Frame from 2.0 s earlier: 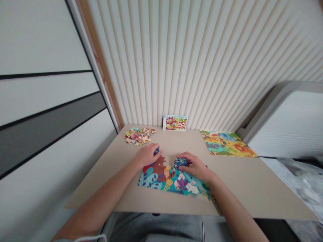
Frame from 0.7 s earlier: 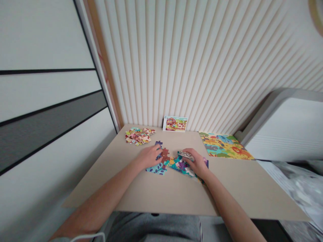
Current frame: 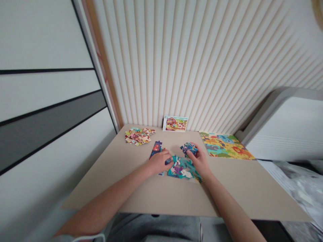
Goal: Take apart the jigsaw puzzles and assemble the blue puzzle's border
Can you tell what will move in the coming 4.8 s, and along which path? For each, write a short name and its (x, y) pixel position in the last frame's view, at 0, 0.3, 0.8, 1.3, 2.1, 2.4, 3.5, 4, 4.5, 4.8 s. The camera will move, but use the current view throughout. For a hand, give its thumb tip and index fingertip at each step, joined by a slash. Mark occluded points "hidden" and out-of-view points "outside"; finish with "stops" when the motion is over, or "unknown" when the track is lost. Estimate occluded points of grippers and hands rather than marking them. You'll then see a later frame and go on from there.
stack of dark blue puzzle pieces: (189, 149) (185, 157) (184, 160) (181, 156) (180, 144) (176, 140) (174, 144) (174, 142) (174, 139) (175, 138)
left hand: (173, 163)/(171, 162) (171, 161)/(172, 158) (171, 160)/(170, 155) (174, 159)/(172, 156) (171, 160)/(167, 151) (170, 161)/(168, 154) (165, 148)/(168, 140) (159, 151)/(160, 147) (160, 153)/(162, 152) (160, 153)/(162, 153)
right hand: (188, 152)/(189, 144) (183, 162)/(182, 152) (182, 169)/(179, 155) (179, 162)/(178, 148) (177, 146)/(179, 137) (178, 135)/(178, 135) (171, 147)/(171, 144) (172, 151)/(172, 141) (179, 144)/(178, 138) (175, 147)/(172, 142)

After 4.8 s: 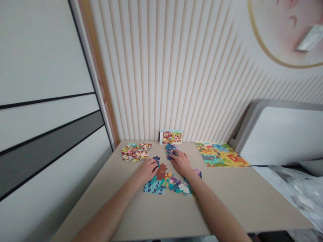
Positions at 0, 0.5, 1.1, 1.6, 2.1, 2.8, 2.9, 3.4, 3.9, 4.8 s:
left hand: (158, 168)/(160, 168) (157, 166)/(159, 164) (160, 172)/(159, 167) (160, 172)/(161, 162) (161, 168)/(161, 159) (164, 172)/(164, 171) (165, 172)/(164, 171) (166, 179)/(168, 170) (166, 173)/(166, 167) (161, 170)/(162, 162)
right hand: (172, 160)/(170, 156) (177, 156)/(176, 150) (172, 185)/(168, 167) (171, 191)/(168, 180) (171, 189)/(166, 179) (175, 173)/(172, 166) (174, 175)/(170, 166) (177, 167)/(176, 164) (173, 172)/(172, 169) (174, 150)/(173, 147)

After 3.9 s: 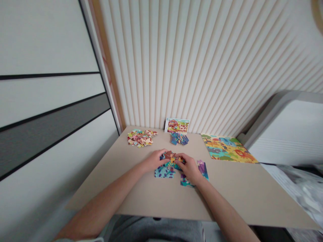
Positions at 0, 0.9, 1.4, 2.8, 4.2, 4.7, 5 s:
blue forest animal jigsaw puzzle: (172, 167) (169, 169) (170, 169) (175, 163) stops
left hand: (170, 160)/(170, 155) (165, 157)/(167, 149) (165, 168)/(167, 154) (166, 168)/(171, 160) (165, 163)/(170, 156) (169, 163)/(174, 158) (171, 168)/(176, 155)
right hand: (177, 161)/(176, 158) (179, 140)/(179, 137) (195, 164)/(195, 153) (186, 165)/(186, 150) (192, 153)/(191, 150) (192, 151)/(192, 146) (179, 166)/(179, 154)

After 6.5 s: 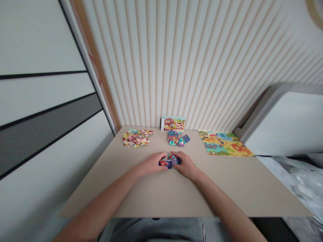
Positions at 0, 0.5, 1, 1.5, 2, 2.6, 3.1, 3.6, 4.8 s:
blue forest animal jigsaw puzzle: (170, 161) (166, 159) (167, 157) (169, 159) (172, 158) (174, 137) (175, 133) (176, 135) hidden
yellow safari jigsaw puzzle: (224, 144) (224, 144) (224, 144) (224, 144) (224, 144) (224, 144) (224, 144) (224, 144) (230, 157)
teal and yellow puzzle piece: hidden (193, 167) (192, 167) (179, 156) hidden hidden hidden hidden hidden
left hand: (167, 170)/(166, 162) (172, 166)/(171, 150) (169, 164)/(170, 151) (172, 167)/(172, 147) (172, 167)/(172, 146) (163, 155)/(164, 143) (163, 155)/(165, 145) (161, 154)/(164, 144) (157, 153)/(160, 146)
right hand: (174, 166)/(170, 153) (171, 161)/(165, 150) (193, 176)/(188, 156) (177, 160)/(177, 155) (169, 160)/(169, 148) (176, 134)/(178, 129) (176, 131)/(179, 126) (177, 130)/(177, 129) (205, 161)/(210, 153)

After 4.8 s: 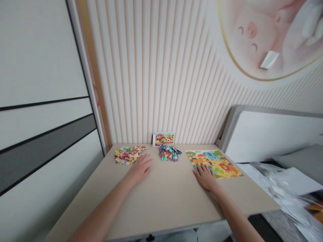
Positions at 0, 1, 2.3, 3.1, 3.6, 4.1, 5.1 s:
yellow safari jigsaw puzzle: (214, 164) (177, 187) (176, 189) (176, 188) (175, 189) (174, 191) (172, 192)
stack of green and white puzzle pieces: hidden hidden (193, 161) (191, 163) (184, 164) (184, 165) (177, 167)
left hand: (150, 168)/(153, 161) (154, 173)/(156, 167) (154, 175)/(154, 163) (153, 172)/(156, 160) (152, 167)/(153, 161) (157, 175)/(158, 163) (161, 172)/(163, 164)
right hand: (195, 171)/(198, 164) (137, 222)/(138, 199) (191, 161)/(190, 156) (190, 162)/(189, 159) (181, 169)/(180, 161) (181, 167)/(180, 162) (174, 170)/(172, 162)

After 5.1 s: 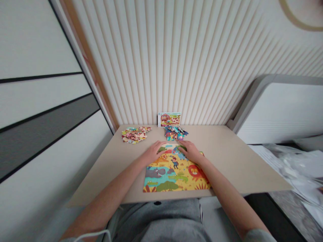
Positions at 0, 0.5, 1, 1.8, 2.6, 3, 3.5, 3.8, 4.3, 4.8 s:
stack of green and white puzzle pieces: (182, 147) (182, 147) (189, 141) (178, 146) (212, 135) (209, 136) (211, 134) stops
left hand: (165, 151)/(168, 144) (170, 153)/(170, 144) (169, 152)/(169, 144) (171, 153)/(169, 138) (159, 149)/(161, 147) (153, 159)/(154, 151) (153, 162)/(153, 154) (153, 163)/(153, 155) (156, 154)/(157, 142) (160, 151)/(158, 147)
right hand: (179, 149)/(177, 142) (179, 151)/(176, 141) (187, 143)/(187, 141) (179, 147)/(178, 141) (211, 133)/(214, 131) (206, 138)/(209, 134) (197, 145)/(196, 142) (187, 162)/(184, 152) (187, 158)/(184, 147) (186, 153)/(185, 147)

